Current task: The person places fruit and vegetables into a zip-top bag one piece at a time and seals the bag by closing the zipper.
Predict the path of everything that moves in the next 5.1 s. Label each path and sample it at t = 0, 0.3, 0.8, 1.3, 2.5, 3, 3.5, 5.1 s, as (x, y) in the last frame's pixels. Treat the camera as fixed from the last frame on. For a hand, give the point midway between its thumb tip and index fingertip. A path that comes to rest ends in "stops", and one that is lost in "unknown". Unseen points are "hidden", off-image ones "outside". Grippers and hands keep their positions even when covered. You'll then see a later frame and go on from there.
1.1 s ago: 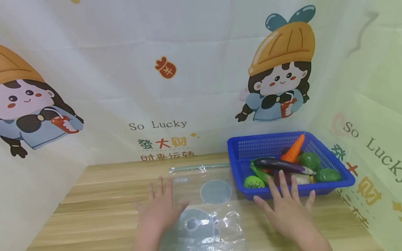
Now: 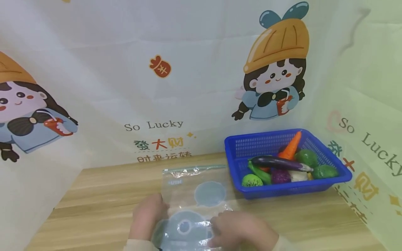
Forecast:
clear zip-top bag: (193, 213) (187, 210) (172, 198) (183, 197) (202, 224) (207, 226) (200, 203) (204, 207)
left hand: (164, 200) (158, 191) (153, 168) (146, 164) (209, 195) (204, 191) (163, 169) (190, 182)
right hand: (209, 233) (204, 225) (206, 184) (216, 167) (207, 200) (207, 194) (236, 164) (288, 145)

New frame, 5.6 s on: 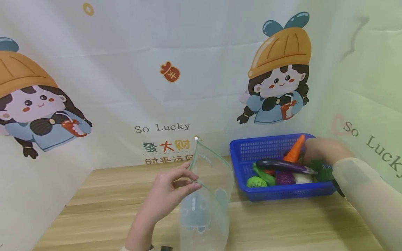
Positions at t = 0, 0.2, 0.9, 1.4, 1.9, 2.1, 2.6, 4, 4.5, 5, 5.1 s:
clear zip-top bag: (206, 202) (206, 202) (216, 196) (222, 195) (225, 197) (225, 197) (223, 197) (220, 196) stops
smooth green lime: (293, 152) (285, 147) (250, 128) (233, 166) (220, 218) (219, 220) (221, 220) (220, 221) stops
dark green avocado: (327, 174) (327, 174) (327, 174) (327, 174) (327, 174) (327, 174) (327, 174) (334, 161) (290, 123) (234, 146) (232, 153)
left hand: (194, 180) (195, 180) (206, 173) (208, 169) (208, 169) (207, 170) (205, 169) (201, 170) stops

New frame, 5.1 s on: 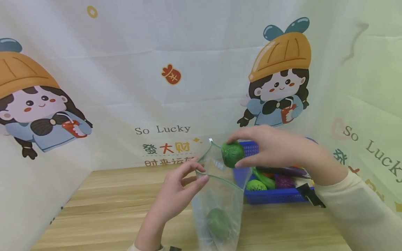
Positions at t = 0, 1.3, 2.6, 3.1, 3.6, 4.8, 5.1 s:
clear zip-top bag: (219, 199) (219, 177) (205, 180) (201, 183) (202, 184) stops
smooth green lime: (218, 224) (221, 211) (204, 222) (196, 225) stops
dark green avocado: (233, 154) (217, 195) (203, 203) (198, 204) (199, 205) stops
purple cabbage: (285, 182) (285, 182) (287, 183) hidden hidden (248, 121) (232, 115)
left hand: (201, 173) (188, 146) (183, 144) (176, 149) (178, 150) (180, 151) (181, 151)
right hand: (225, 154) (232, 127) (269, 177) unknown

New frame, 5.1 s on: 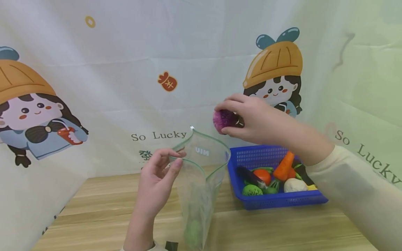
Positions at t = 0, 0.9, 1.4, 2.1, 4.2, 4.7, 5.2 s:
purple cabbage: (225, 121) (210, 196) (201, 212) stops
right hand: (214, 123) (207, 151) (215, 140) (238, 150) unknown

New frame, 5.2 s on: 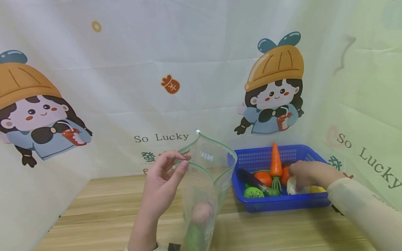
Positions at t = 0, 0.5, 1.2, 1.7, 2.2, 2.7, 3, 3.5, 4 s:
clear zip-top bag: (205, 191) (205, 191) (205, 191) (204, 192) (205, 193) (205, 191) (207, 182) (210, 185) (210, 185)
smooth green lime: (195, 239) (195, 239) (195, 239) (194, 240) (194, 241) (200, 230) (205, 222) stops
dark green avocado: hidden hidden hidden hidden hidden (199, 208) (202, 192) (207, 196) (207, 197)
purple cabbage: (202, 214) (202, 214) (202, 214) (201, 215) (201, 214) (207, 216) (212, 200) (213, 203) hidden
white cauliflower: (296, 185) (297, 177) (258, 137) (221, 137) (218, 169) (205, 234) (216, 216) stops
left hand: (183, 159) (183, 159) (183, 159) (183, 159) (182, 159) (178, 157) (169, 154) (178, 156) (179, 156)
right hand: (283, 181) (283, 172) (250, 134) (216, 135) (214, 163) (219, 152) (220, 137) (221, 144) (235, 135)

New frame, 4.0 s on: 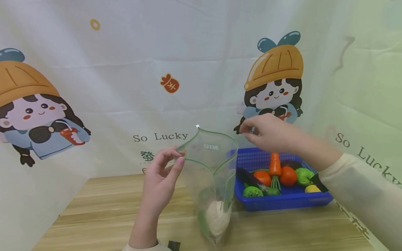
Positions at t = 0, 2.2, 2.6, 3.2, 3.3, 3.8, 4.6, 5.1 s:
light green cabbage: (305, 176) (307, 173) (308, 158) (277, 134) (267, 129) (218, 121) (205, 184) (198, 199)
right hand: (235, 135) (293, 168) (294, 155) (265, 132) (256, 129) (215, 121) (198, 152) (204, 147)

